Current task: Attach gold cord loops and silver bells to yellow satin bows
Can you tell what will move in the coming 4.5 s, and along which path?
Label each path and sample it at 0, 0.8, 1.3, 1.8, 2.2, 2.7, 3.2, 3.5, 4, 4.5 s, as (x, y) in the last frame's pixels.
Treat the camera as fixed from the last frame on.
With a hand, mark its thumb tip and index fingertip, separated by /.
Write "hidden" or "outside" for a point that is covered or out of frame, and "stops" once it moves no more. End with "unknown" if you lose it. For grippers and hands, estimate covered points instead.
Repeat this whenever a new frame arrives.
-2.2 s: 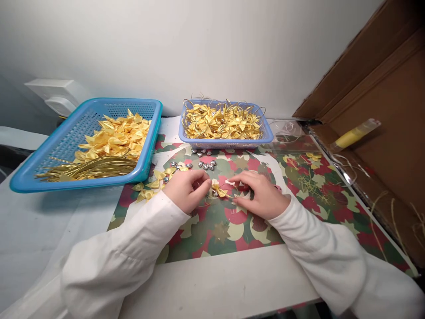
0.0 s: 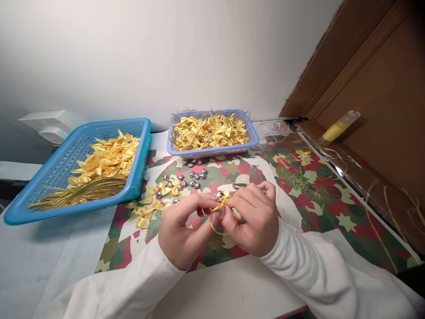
left hand: (220, 213)/(220, 211) (219, 210)/(217, 217) (218, 211)/(217, 218) (219, 201)/(213, 210) (217, 206)/(217, 213) (219, 210)/(218, 216) stops
right hand: (230, 205)/(231, 214) (232, 207)/(234, 218) (232, 205)/(232, 205) (227, 199)/(231, 215) (229, 205)/(228, 208) (229, 207)/(231, 212) (230, 209)/(230, 219) (230, 208)/(232, 218) (227, 212)/(231, 216) (231, 209)/(234, 221)

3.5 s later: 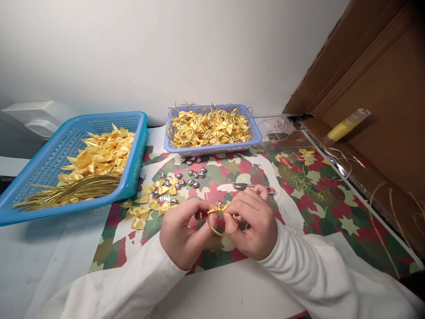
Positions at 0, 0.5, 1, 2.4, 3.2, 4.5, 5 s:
left hand: (216, 213)/(216, 217) (217, 215)/(219, 217) (218, 215)/(220, 218) (203, 212)/(199, 226) (213, 206)/(203, 231) (211, 216)/(210, 230) (216, 218)/(210, 233)
right hand: (230, 211)/(232, 222) (228, 216)/(231, 220) (231, 213)/(235, 225) (232, 211)/(234, 223) (224, 212)/(235, 224) (227, 221)/(235, 235) (228, 223)/(234, 237)

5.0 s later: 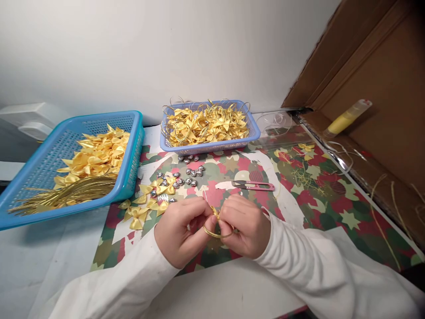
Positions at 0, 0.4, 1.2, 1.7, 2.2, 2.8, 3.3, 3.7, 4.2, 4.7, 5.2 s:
left hand: (214, 217)/(208, 231) (213, 218)/(206, 234) (217, 207)/(214, 205) (213, 213)/(215, 208) (213, 213)/(214, 215) (211, 215)/(215, 221) (210, 214)/(212, 219) (209, 212)/(213, 219) (215, 220)/(209, 227) (211, 214)/(212, 221) (212, 213)/(210, 220)
right hand: (225, 221)/(232, 236) (224, 222)/(234, 235) (225, 210)/(230, 217) (221, 214)/(214, 212) (225, 211)/(221, 216) (229, 213)/(230, 217) (225, 219)/(225, 214) (224, 207)/(223, 212) (217, 213)/(220, 218) (224, 203)/(223, 212) (231, 195)/(234, 194)

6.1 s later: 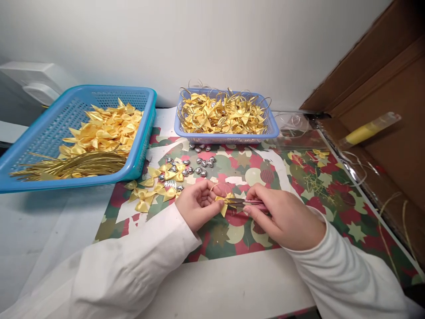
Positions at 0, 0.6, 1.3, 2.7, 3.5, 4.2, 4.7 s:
yellow satin bow with gold loop and silver bell: (225, 202) (226, 204) (229, 208) (235, 213) (233, 209) (233, 213) (233, 217)
pink thread snips: (248, 204) (248, 203) hidden (263, 180) stops
left hand: (229, 206)/(218, 198) (229, 205)/(217, 199) (229, 211)/(219, 205) (225, 221)/(234, 229) (225, 211)/(219, 227) (221, 203)/(221, 211) (245, 215)/(230, 226)
right hand: (248, 206)/(250, 207) (246, 203)/(248, 207) (238, 192)/(230, 185) (241, 213)/(241, 220) (242, 209)/(250, 225) (243, 210)/(248, 223) (244, 200)/(250, 213)

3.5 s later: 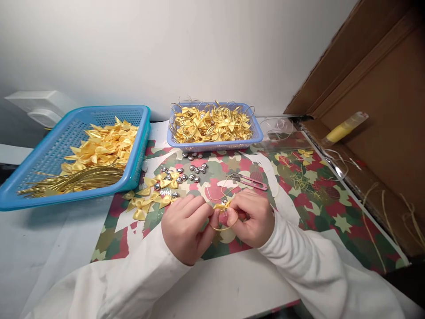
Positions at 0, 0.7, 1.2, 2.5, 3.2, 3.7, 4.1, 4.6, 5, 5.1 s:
yellow satin bow with gold loop and silver bell: (222, 209) (223, 213) (221, 217) (221, 221) (217, 218) (218, 217) (234, 219) (228, 209) (222, 213) (222, 213)
left hand: (215, 212)/(210, 227) (211, 205)/(212, 212) (230, 213)/(219, 225) (228, 207)/(217, 215) (226, 207)/(217, 215) (226, 204)/(220, 213) (222, 212)/(228, 199) (219, 204)/(219, 211) (216, 205)/(219, 209) (216, 207)/(219, 212)
right hand: (230, 209)/(238, 222) (232, 210)/(236, 221) (231, 200)/(238, 212) (226, 213)/(233, 219) (223, 214)/(226, 219) (227, 212)/(226, 207) (228, 211)/(227, 212) (231, 201)/(232, 199) (233, 207)/(232, 211) (233, 207)/(232, 213)

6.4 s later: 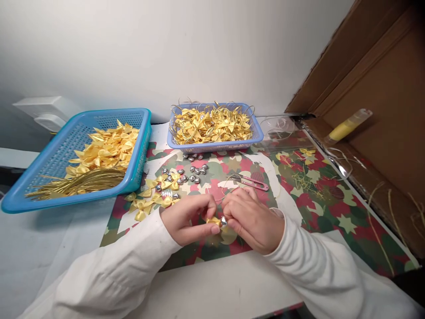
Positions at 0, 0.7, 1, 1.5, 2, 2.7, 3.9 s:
yellow satin bow with gold loop and silver bell: (217, 222) (220, 208) (219, 207) (222, 211) (224, 210) (225, 207) (215, 213)
left hand: (218, 226)/(207, 221) (218, 203)/(213, 201) (214, 194)/(210, 197) (221, 210)/(218, 211) (223, 215)/(212, 215) (227, 213)/(215, 216) (211, 197)/(207, 201)
right hand: (229, 219)/(230, 225) (233, 203)/(234, 206) (233, 204)/(235, 206) (224, 212)/(219, 203) (232, 205)/(226, 207) (233, 209)/(232, 197) (222, 207)/(230, 198)

